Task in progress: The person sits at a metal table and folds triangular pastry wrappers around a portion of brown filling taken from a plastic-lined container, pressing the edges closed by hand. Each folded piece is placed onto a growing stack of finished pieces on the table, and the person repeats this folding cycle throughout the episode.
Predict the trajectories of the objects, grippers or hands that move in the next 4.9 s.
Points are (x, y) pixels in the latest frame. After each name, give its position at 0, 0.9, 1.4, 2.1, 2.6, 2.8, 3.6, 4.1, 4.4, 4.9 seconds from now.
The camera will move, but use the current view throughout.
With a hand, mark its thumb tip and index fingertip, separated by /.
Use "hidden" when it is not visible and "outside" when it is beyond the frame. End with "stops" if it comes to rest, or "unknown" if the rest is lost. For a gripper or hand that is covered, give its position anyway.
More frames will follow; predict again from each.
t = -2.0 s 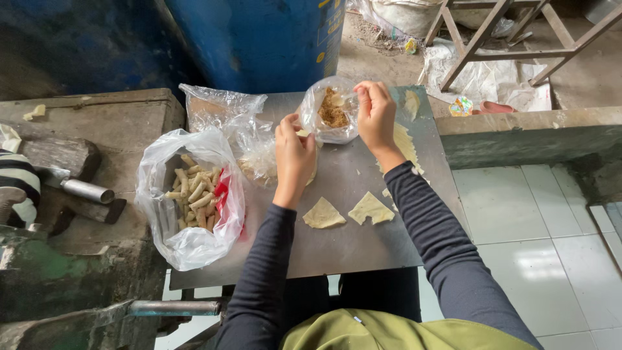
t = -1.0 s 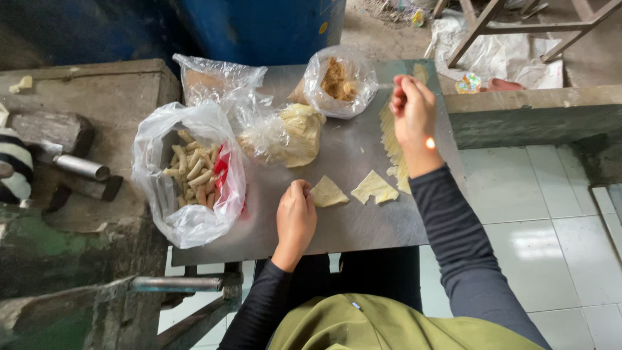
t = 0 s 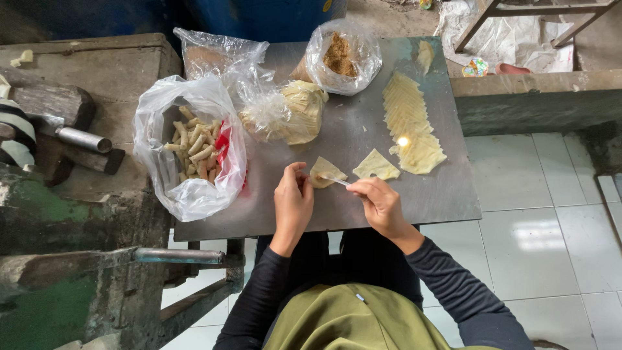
clear plastic spoon: (333, 180) (335, 54) stops
left hand: (308, 179)/(302, 164) (315, 178)/(314, 169) (322, 180)/(317, 174) (322, 180)/(318, 180) (323, 190)/(321, 181) (321, 190)/(323, 182) (320, 172)/(317, 170) (319, 174)/(317, 173) (318, 170)/(317, 168) (320, 165)/(315, 163)
right hand: (359, 190)/(351, 186) (356, 86)/(358, 51) (344, 182)/(345, 177) (341, 180)/(341, 169) (343, 177)/(343, 172) (336, 182)/(336, 169) (331, 169)/(334, 166) (330, 172)/(334, 169) (329, 167)/(333, 164) (327, 164)/(333, 161)

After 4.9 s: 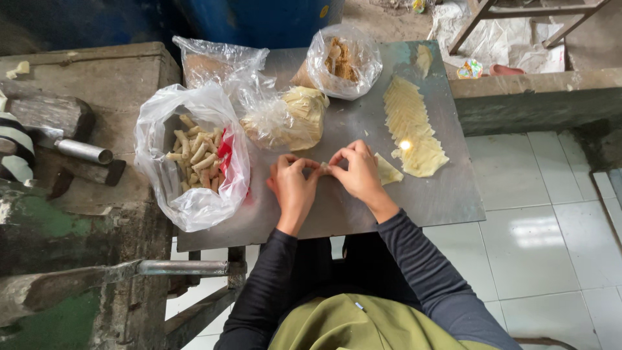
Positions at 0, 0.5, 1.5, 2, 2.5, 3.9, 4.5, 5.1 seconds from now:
clear plastic spoon: (333, 58) (333, 58) (333, 61) (333, 62) (333, 63) (353, 66) (377, 102) (351, 174)
notched triangular pastry wrapper: (388, 171) (388, 171) (329, 179) (343, 177) (343, 182) (342, 182) (341, 180) (339, 178)
left hand: (320, 170)/(316, 168) (318, 170)/(310, 164) (208, 147)/(182, 144) (327, 185)/(316, 183) (328, 193)/(323, 188) (328, 195)/(320, 188) (320, 189)/(314, 180) (322, 186)/(314, 174)
right hand: (328, 169)/(334, 165) (331, 165)/(336, 158) (333, 168)/(334, 167) (336, 86)/(337, 72) (332, 92)/(328, 80) (369, 54)/(364, 58) (416, 99)/(410, 101) (379, 171)/(371, 170)

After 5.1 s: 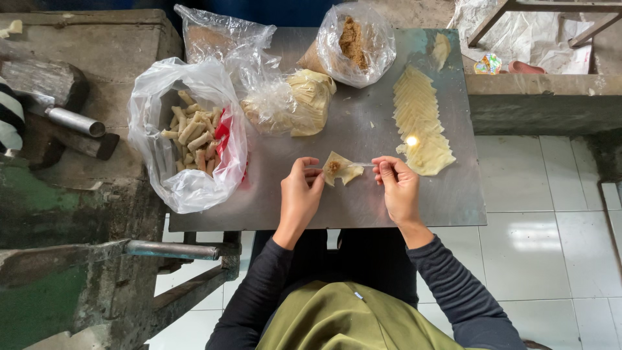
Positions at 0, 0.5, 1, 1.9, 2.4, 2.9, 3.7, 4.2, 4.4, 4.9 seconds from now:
clear plastic spoon: (353, 165) (354, 172) (376, 164) (357, 46) stops
left hand: (322, 174)/(315, 162) (322, 171)/(313, 158) (320, 173)/(318, 158) (333, 173)/(329, 172) (334, 172)/(329, 173) (332, 186)/(332, 174) (333, 170)/(328, 169) (331, 171)/(331, 168) (332, 168)/(331, 167) (332, 167)/(330, 163)
right hand: (382, 164)/(374, 162) (378, 177)/(373, 174) (411, 167)/(402, 165) (359, 173)/(366, 165) (354, 174)/(353, 163) (345, 176)/(342, 165) (336, 166)/(339, 160) (346, 175)/(344, 166) (342, 165)/(341, 161) (342, 163)/(344, 158)

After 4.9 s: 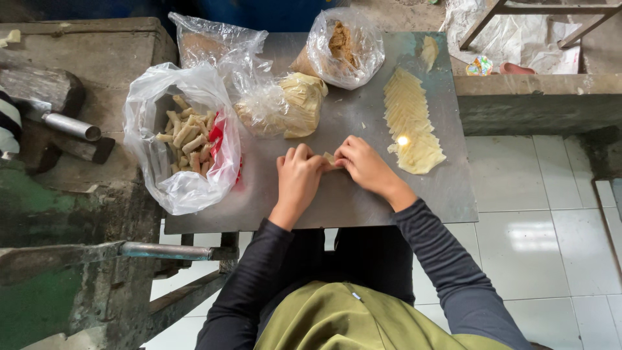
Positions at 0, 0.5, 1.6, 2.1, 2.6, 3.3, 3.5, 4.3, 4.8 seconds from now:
clear plastic spoon: (347, 49) (347, 49) (347, 49) (347, 49) (347, 49) (347, 49) (347, 49) (347, 66) (345, 49)
notched triangular pastry wrapper: (329, 161) (328, 156) (183, 99) hidden hidden hidden hidden hidden hidden
triangular pastry wrapper: hidden hidden hidden (399, 160) (404, 159) (331, 175) stops
triangular pastry wrapper: hidden hidden hidden (421, 152) (462, 138) (373, 169) stops
left hand: (327, 169)/(325, 165) (322, 156)/(314, 153) (192, 93)/(167, 105) (392, 170)/(393, 161) (386, 155)/(384, 155) (323, 186)/(312, 171) (324, 172)/(318, 149) (325, 105)/(333, 101) (315, 158)/(302, 147)
right hand: (337, 165)/(339, 160) (334, 153)/(338, 149) (442, 147)/(443, 149) (404, 166)/(404, 162) (477, 131)/(472, 128) (382, 106)/(383, 102) (359, 74)/(368, 66) (352, 81)/(357, 70) (354, 42)/(351, 41)

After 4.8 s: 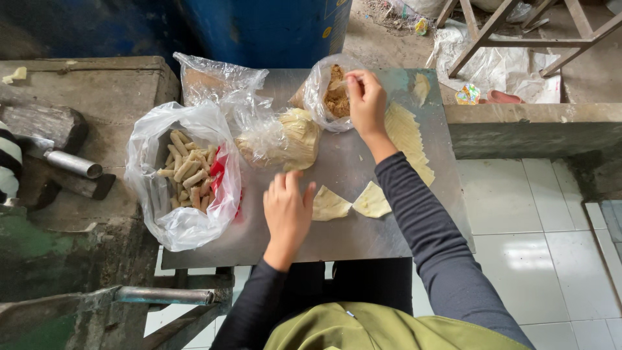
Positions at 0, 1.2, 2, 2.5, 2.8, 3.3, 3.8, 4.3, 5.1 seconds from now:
clear plastic spoon: (342, 84) (348, 153) (337, 209) (366, 89) (343, 90) stops
triangular pastry wrapper: (329, 205) (321, 209) (320, 206) (322, 208) (324, 206) (322, 204) (321, 204) (318, 203) (315, 201)
left hand: (313, 185)/(300, 174) (304, 211)/(299, 203) (303, 209)/(297, 198) (310, 210)/(305, 199) (317, 214)/(313, 210) (320, 222)/(317, 215) (313, 223)/(318, 214) (313, 220)/(316, 211) (315, 209)/(311, 205)
right hand: (349, 75)/(347, 74) (386, 147)/(374, 147) (364, 216)/(353, 214) (392, 96)/(382, 87) (346, 154)/(356, 143) (337, 204)/(343, 197) (338, 206)/(341, 201) (328, 219)/(325, 206) (323, 204)/(326, 200)

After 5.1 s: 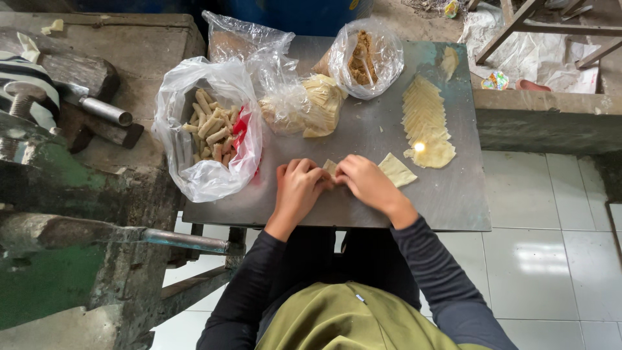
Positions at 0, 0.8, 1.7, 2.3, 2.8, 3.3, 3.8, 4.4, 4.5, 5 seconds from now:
clear plastic spoon: (366, 62) (366, 62) (366, 62) (366, 62) (368, 73) (370, 47) (377, 67) (365, 160) (359, 172) (355, 179)
triangular pastry wrapper: (330, 173) (331, 167) (330, 156) (221, 108) hidden hidden hidden hidden hidden hidden
triangular pastry wrapper: (397, 171) (397, 171) (397, 171) (338, 156) (347, 155) (351, 149) (344, 150) (340, 153) (341, 155) (345, 158)
left hand: (330, 184)/(326, 179) (326, 171)/(322, 170) (329, 143)/(321, 143) (223, 115)/(212, 116) (334, 173)/(321, 168) (345, 171)/(332, 164) (331, 178)/(326, 172) (326, 179)/(320, 173) stops
right hand: (338, 179)/(341, 176) (338, 169)/(340, 167) (347, 151)/(360, 143) (338, 157)/(341, 151) (368, 96)/(379, 88) (373, 39)/(376, 33) (399, 59)/(389, 62) (401, 154)/(390, 154) (390, 168)/(380, 168) (381, 193)/(373, 189)

